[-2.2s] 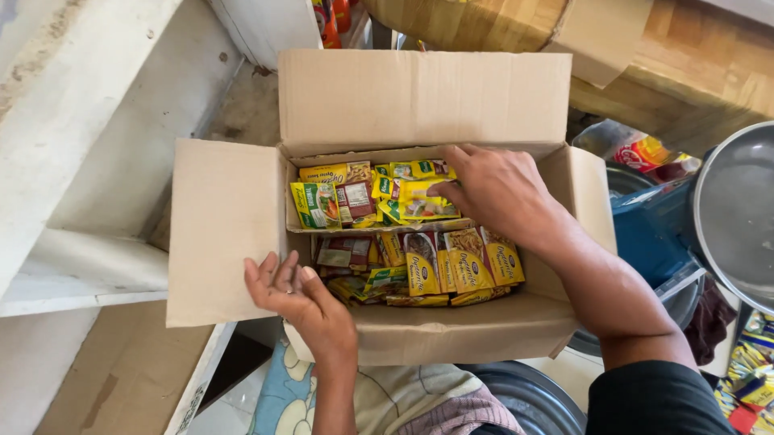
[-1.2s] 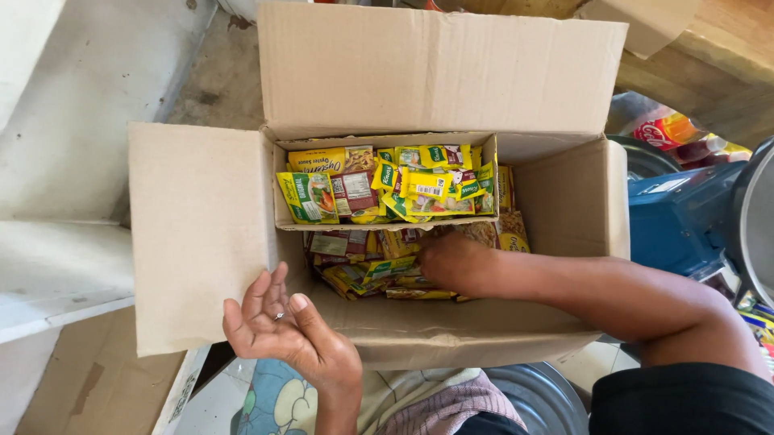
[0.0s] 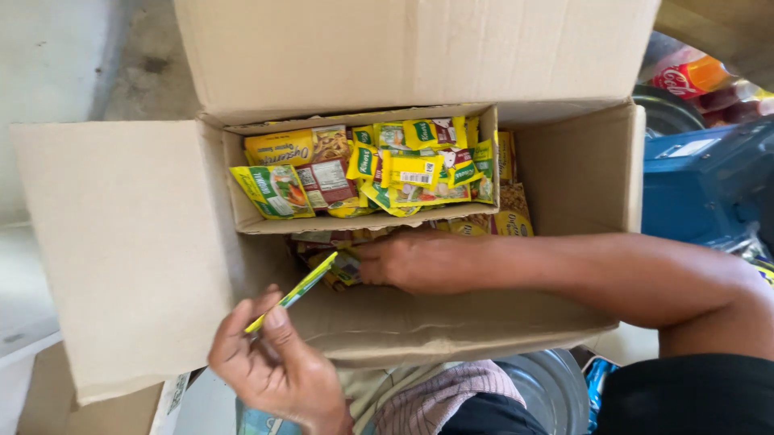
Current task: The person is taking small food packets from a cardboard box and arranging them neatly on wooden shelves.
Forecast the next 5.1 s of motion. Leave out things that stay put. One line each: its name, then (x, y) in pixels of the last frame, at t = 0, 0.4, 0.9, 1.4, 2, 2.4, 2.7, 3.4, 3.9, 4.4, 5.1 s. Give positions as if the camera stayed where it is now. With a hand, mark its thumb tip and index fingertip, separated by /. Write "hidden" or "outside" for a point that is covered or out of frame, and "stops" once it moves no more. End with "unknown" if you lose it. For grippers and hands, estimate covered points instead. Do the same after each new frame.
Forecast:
green and yellow Knorr Sinigang packet: (293, 292) (330, 290) (334, 345) (341, 332) (338, 332) (244, 328) (145, 364) (90, 390) (75, 416) (127, 405) (224, 342)
yellow oyster sauce sachet with noodle picture: hidden hidden hidden hidden hidden hidden hidden hidden (342, 285) (309, 313) (270, 306)
left hand: (271, 312)/(240, 309) (287, 296)/(273, 281) (296, 308)/(289, 287) (298, 302)/(302, 283) (299, 296)/(310, 281) (239, 325)/(205, 290) (207, 349)/(108, 339) (210, 353)/(87, 368) (211, 349)/(164, 320) (307, 339)/(232, 288) (271, 326)/(275, 299)
right hand: (382, 284)/(377, 277) (455, 248)/(452, 242) (458, 301)/(457, 297) (482, 259)/(472, 254) (537, 234)/(542, 236) (453, 269)/(436, 264) (417, 273)/(407, 268) (337, 250)/(340, 254) (373, 275)/(370, 262) (338, 295)/(307, 274) (333, 291)/(341, 281)

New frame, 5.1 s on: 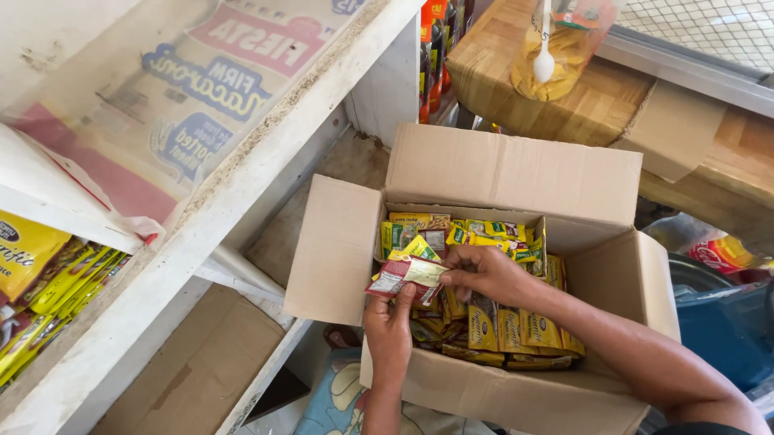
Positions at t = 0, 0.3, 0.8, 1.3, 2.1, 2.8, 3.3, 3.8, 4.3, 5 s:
green and yellow Knorr Sinigang packet: (416, 251) (374, 242) (370, 234) (365, 239) (361, 234) (377, 241) (429, 220) (485, 201) (472, 219) (472, 219)
yellow oyster sauce sachet with noodle picture: (408, 279) (363, 279) (355, 272) (348, 277) (347, 271) (365, 275) (409, 242) (451, 211) (398, 220) (416, 254)
yellow oyster sauce sachet with dark dish picture: hidden hidden hidden hidden hidden (456, 286) (499, 207) (510, 187) (502, 194) (419, 229)
left hand: (409, 286)/(411, 277) (368, 287)/(364, 274) (362, 283)/(359, 273) (356, 285)/(352, 273) (355, 278)/(348, 264) (368, 285)/(367, 273) (406, 246)/(409, 241) (441, 214)/(439, 202) (388, 225)/(391, 218) (411, 233)/(409, 219)
right hand: (444, 279)/(447, 279) (451, 322)/(456, 321) (405, 298)/(398, 285) (413, 271)/(407, 260) (380, 281)/(371, 272) (476, 297)/(475, 292) (513, 230)/(516, 220) (525, 208)/(535, 201) (528, 197)/(532, 192) (454, 269)/(441, 254)

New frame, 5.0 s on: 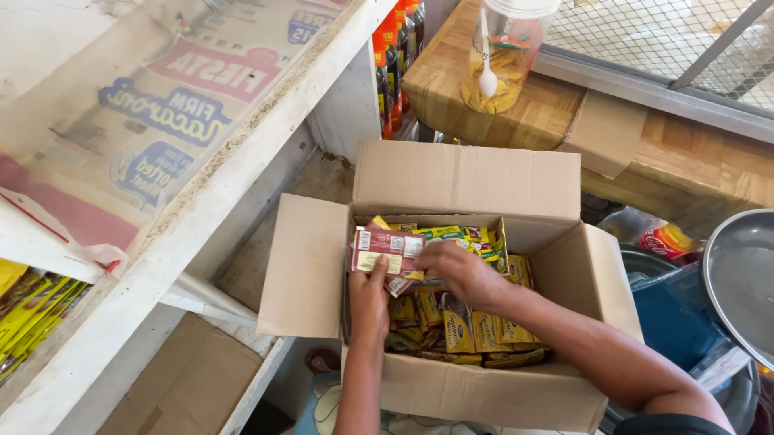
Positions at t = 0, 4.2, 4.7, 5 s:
green and yellow Knorr Sinigang packet: (440, 234) outside (426, 238) (447, 255)
yellow oyster sauce sachet with noodle picture: (389, 275) (401, 263) stops
yellow oyster sauce sachet with dark dish picture: (388, 251) (416, 251) (416, 251) (417, 257)
left hand: (382, 256)/(379, 242) outside (408, 246)/(405, 244) (423, 253)/(415, 224)
right hand: (425, 287)/(411, 274) (335, 363)/(329, 360) (324, 353)/(330, 348) (331, 343)/(334, 348)

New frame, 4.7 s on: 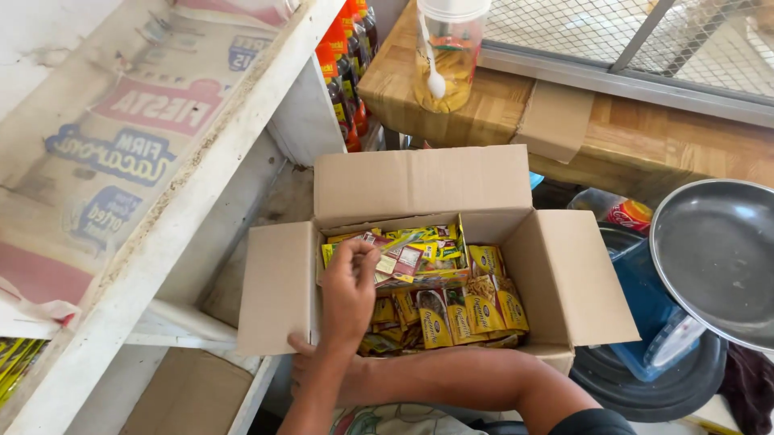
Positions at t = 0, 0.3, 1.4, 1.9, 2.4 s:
green and yellow Knorr Sinigang packet: (397, 240) (421, 254) (421, 254) hidden hidden
yellow oyster sauce sachet with dark dish picture: (402, 260) (390, 260) (378, 257) (264, 355) hidden
left hand: (373, 254)/(371, 252) (392, 258)/(382, 229) (346, 271)/(340, 263) (198, 415)/(188, 418) (212, 406)/(215, 408)
right hand: (306, 363)/(311, 358) (311, 354)/(314, 359) (308, 404)/(303, 393) (323, 363)/(319, 357) unknown

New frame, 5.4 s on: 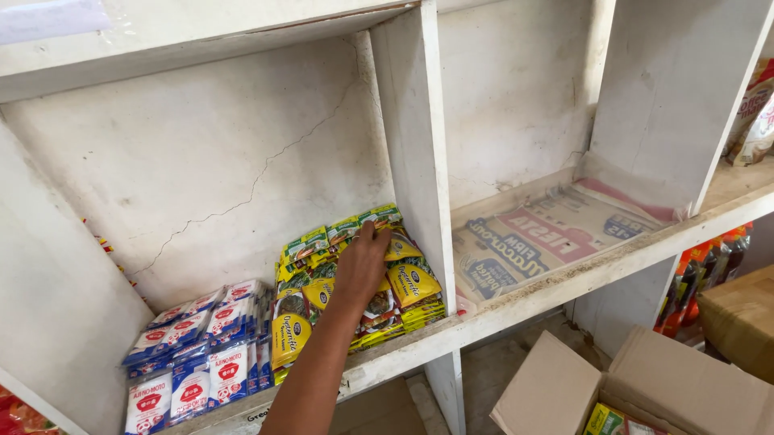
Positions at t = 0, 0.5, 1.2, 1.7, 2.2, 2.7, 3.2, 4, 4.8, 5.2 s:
yellow oyster sauce sachet with noodle picture: outside outside outside outside (575, 390) (456, 411) (376, 309) (366, 269) (381, 263) hidden
left hand: (377, 253)/(385, 235) (397, 267)/(391, 243) (518, 358)/(537, 359) outside (548, 398)/(555, 385) outside/(440, 413) (364, 329)/(345, 301) (361, 291)/(350, 283) outside/(522, 424) outside

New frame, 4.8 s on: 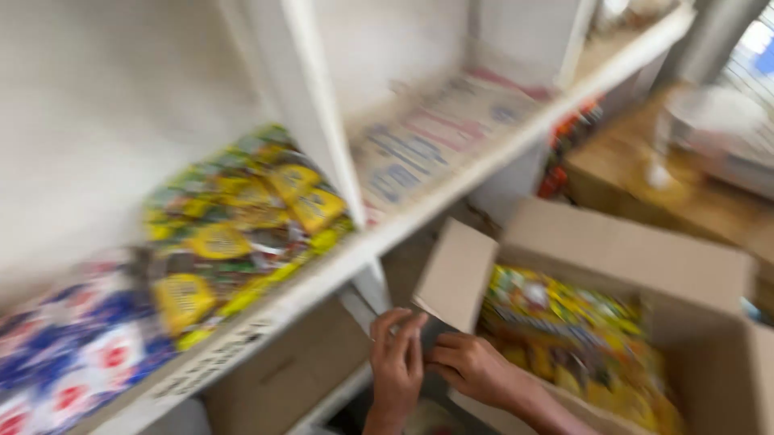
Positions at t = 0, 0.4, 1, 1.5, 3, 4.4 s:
yellow and maroon oyster sauce sachet with broccoli picture: (551, 276) (551, 276) (537, 284) (544, 259) (483, 286) (483, 304)
left hand: (416, 333)/(427, 318) (494, 319)/(499, 307) (471, 299)/(468, 278) (474, 298)/(471, 281) (458, 299)/(456, 288) (463, 299)/(468, 288)
right hand: (435, 366)/(433, 360) (513, 418)/(507, 410) (518, 295)/(516, 286) (541, 269)/(547, 268) (523, 266)/(532, 266) (548, 272)/(551, 274)

